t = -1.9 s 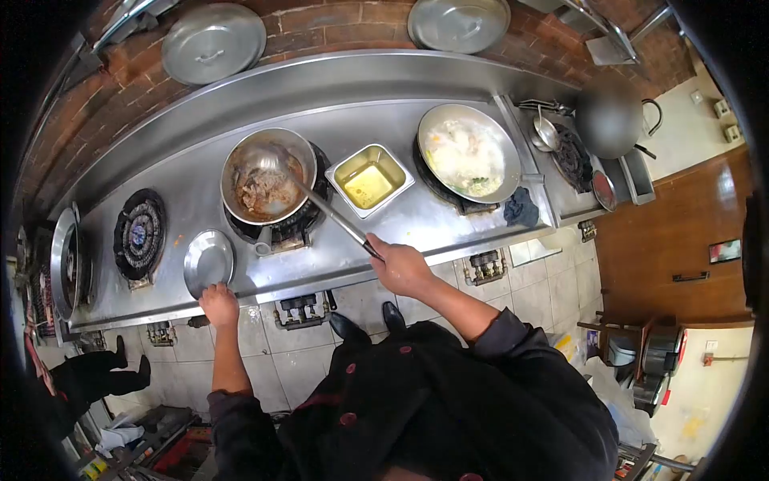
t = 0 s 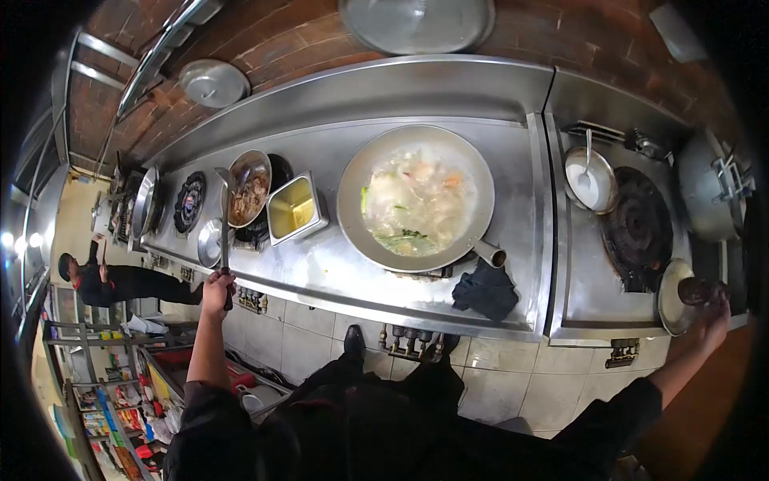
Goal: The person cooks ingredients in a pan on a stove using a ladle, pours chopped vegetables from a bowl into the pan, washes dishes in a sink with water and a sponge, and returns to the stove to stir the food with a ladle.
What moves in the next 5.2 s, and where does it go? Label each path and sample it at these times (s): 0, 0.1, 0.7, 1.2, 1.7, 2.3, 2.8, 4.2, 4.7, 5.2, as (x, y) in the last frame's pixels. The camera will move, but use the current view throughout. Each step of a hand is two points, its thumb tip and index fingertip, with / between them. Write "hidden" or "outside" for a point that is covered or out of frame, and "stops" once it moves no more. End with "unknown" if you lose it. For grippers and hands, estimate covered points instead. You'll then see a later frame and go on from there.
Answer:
long steel ladle with wooden handle: (225, 228) (217, 228) (176, 250) (170, 247) (156, 256) (158, 275) (155, 279) (228, 320) (275, 398) hidden
shallow round steel plate: (210, 243) (210, 243) (210, 243) (210, 243) (210, 243) (210, 243) (210, 243) (209, 242) (172, 295) outside
small browned metal wok: (248, 189) (248, 189) (248, 189) (248, 189) (187, 210) (173, 222) (170, 220) (212, 340) (292, 432) outside
round dark red pot holder: (700, 292) (710, 289) (239, 300) (265, 221) (202, 227) (185, 232) (181, 233) (245, 386) (290, 433) (311, 456)
left hand: (231, 276)/(230, 275) (224, 278)/(223, 276) (182, 303)/(182, 294) (168, 304)/(169, 297) (150, 297)/(156, 291) (151, 304)/(158, 302) (148, 306)/(155, 305) (202, 253)/(205, 252) (162, 275)/(165, 272) outside

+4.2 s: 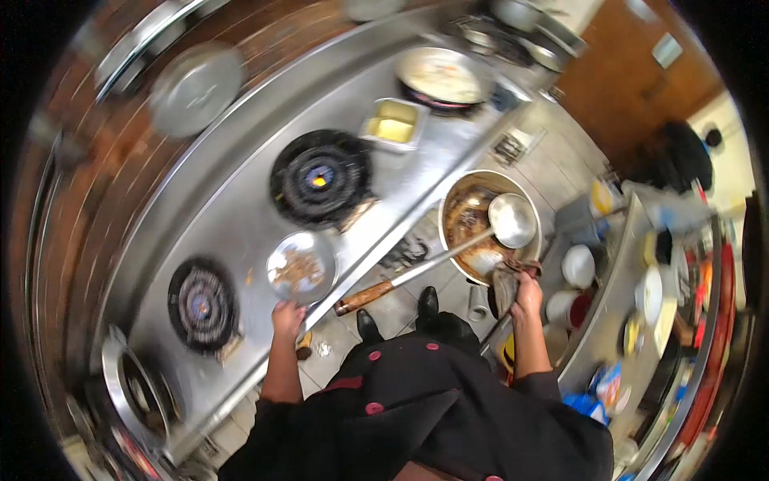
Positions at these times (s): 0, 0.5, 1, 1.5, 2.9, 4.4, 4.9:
long steel ladle with wooden handle: (439, 259) (537, 251) hidden hidden (527, 206) (577, 178) (596, 131)
shallow round steel plate: (300, 268) (448, 192) (646, 299) (634, 357) hidden (647, 351) (647, 351)
small browned metal wok: (488, 226) (572, 245) (611, 226) hidden (560, 204) (597, 174) (615, 137)
round dark red pot holder: (513, 283) (558, 284) (583, 262) hidden hidden (600, 215) (619, 170)
left hand: (295, 301)/(294, 301) (395, 213)/(394, 203) (644, 279)/(644, 281) (630, 347)/(629, 348) (281, 387)/(279, 392) (410, 258)/(402, 258) (565, 149)/(558, 151)
right hand: (517, 274)/(517, 269) (562, 282)/(564, 281) (598, 249)/(597, 247) (607, 255)/(603, 257) (574, 244)/(569, 241) (604, 212)/(605, 211) (623, 166)/(623, 168)

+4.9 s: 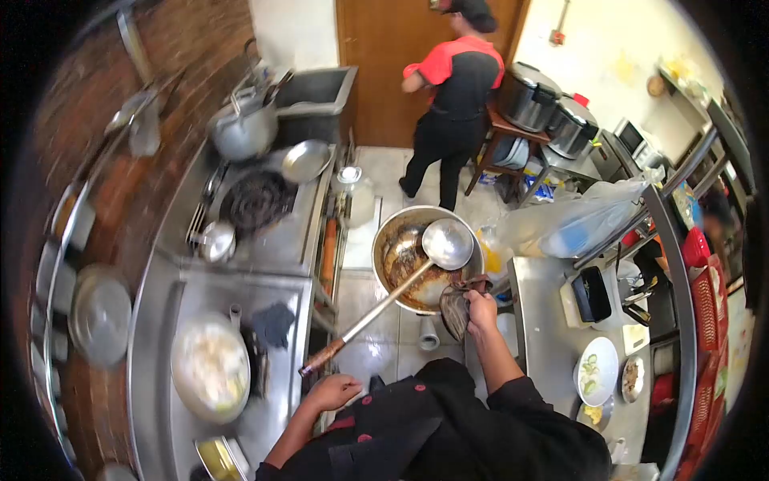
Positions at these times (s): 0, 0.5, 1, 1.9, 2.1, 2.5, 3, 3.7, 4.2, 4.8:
long steel ladle with wooden handle: (387, 301) (418, 190) (362, 108) (300, 109) (309, 111) (309, 111) (309, 111) hidden hidden hidden
small browned metal wok: (427, 260) (440, 165) (367, 90) (304, 104) (303, 114) stops
round dark red pot holder: (463, 303) (462, 226) (409, 127) (325, 104) (322, 121) (266, 81) (302, 60) (394, 160) (519, 317) (526, 324)
left hand: (356, 390)/(353, 389) (368, 270)/(368, 271) (363, 234)/(361, 238) (410, 180)/(407, 185) (416, 168)/(413, 175) (420, 157)/(433, 162) (440, 157)/(450, 157) (424, 134)/(416, 143) (532, 251)/(535, 258) (518, 299)/(496, 308)
right hand: (466, 292)/(469, 287) (470, 194)/(471, 190) (401, 99)/(398, 98) (319, 94)/(320, 95) (316, 108)/(318, 109) (263, 77)/(258, 78) (299, 57)/(293, 60) (408, 126)/(412, 138) (404, 237)/(403, 247) (427, 335)/(435, 341)

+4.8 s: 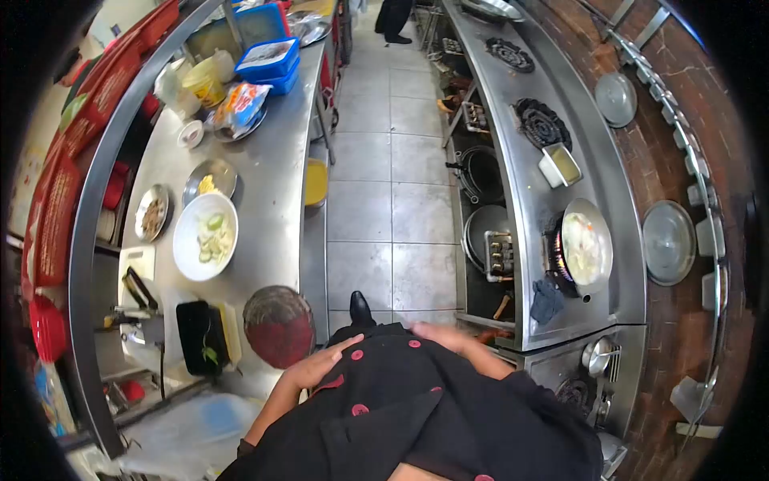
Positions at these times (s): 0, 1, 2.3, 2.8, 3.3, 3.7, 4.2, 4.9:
large white bowl: (205, 236) (228, 218) (642, 230) (646, 228) (545, 268) (544, 352) (559, 353) (560, 353)
left hand: (338, 355)/(358, 346) (253, 240)/(257, 241) (634, 215)/(631, 212) (639, 210)/(637, 207) (539, 234)/(530, 236) (528, 337)/(522, 341) (551, 340)/(532, 345) (483, 346)/(473, 349)
right hand: (435, 313)/(415, 309) (434, 268)/(440, 259) (619, 224)/(622, 222) (615, 232)/(615, 230) (597, 424)/(595, 423) outside outside unknown

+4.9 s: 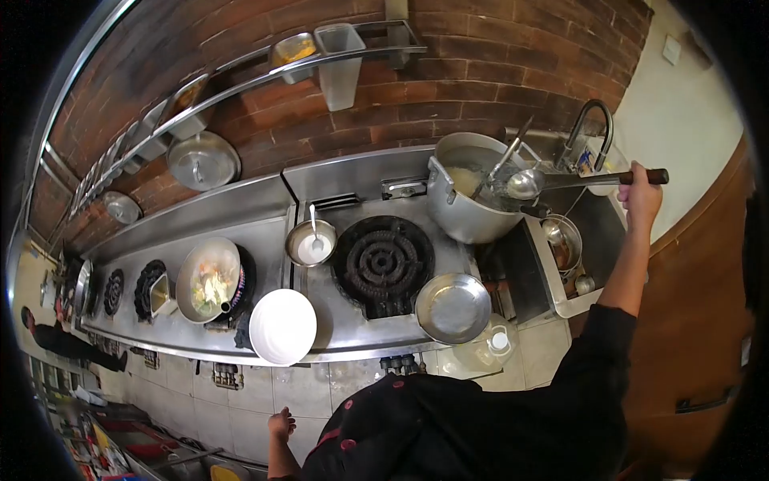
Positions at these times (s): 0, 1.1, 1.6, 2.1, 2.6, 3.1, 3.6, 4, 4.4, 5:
round dark red pot holder: outside outside outside outside outside outside outside outside outside (196, 470)
long steel ladle with wooden handle: (579, 180) (284, 208) (228, 234) (460, 154) (542, 199) (512, 190) stops
left hand: (284, 407)/(290, 415) (296, 477)/(302, 480) outside (321, 472)/(315, 469) (361, 445)/(363, 448) (414, 472)/(426, 474) outside outside outside (183, 475)/(185, 470)
right hand: (634, 160)/(629, 174) (273, 205)/(278, 213) (191, 267)/(195, 262) (580, 238)/(550, 232) (604, 219)/(598, 215) (472, 354)/(459, 346) (348, 429)/(351, 422) (297, 424)/(302, 418) (218, 376)/(219, 361) (230, 360)/(231, 353)

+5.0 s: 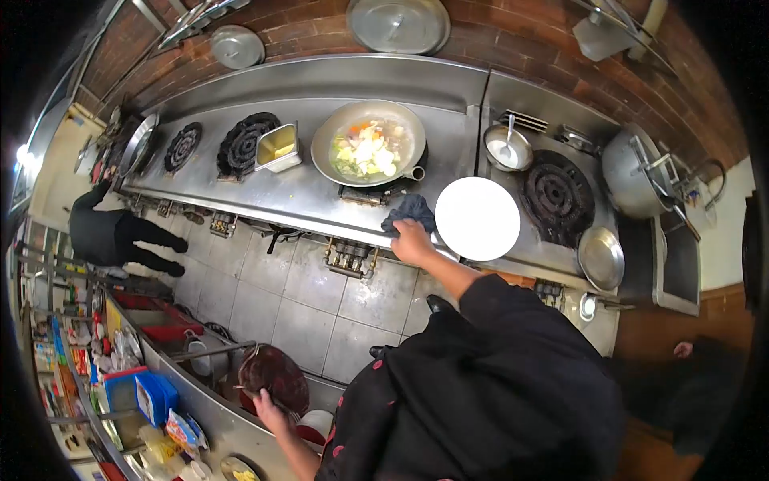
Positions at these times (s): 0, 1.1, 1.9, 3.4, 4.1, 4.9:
round dark red pot holder: (273, 381) (268, 449) hidden hidden hidden hidden
large white bowl: (477, 219) (481, 228) (597, 325) (671, 227) (675, 224) (683, 219)
yellow sponge: hidden hidden hidden (702, 217) (695, 224) (680, 238)
left hand: (262, 391)/(264, 383) (277, 456)/(271, 456) (513, 371)/(506, 338) (682, 215)/(677, 219) (689, 225)/(685, 227) (692, 213)/(688, 216)
right hand: (398, 239)/(400, 230) (508, 217)/(503, 215) (641, 346)/(638, 333) (704, 206)/(702, 206) (701, 221)/(700, 214) (683, 223)/(677, 219)

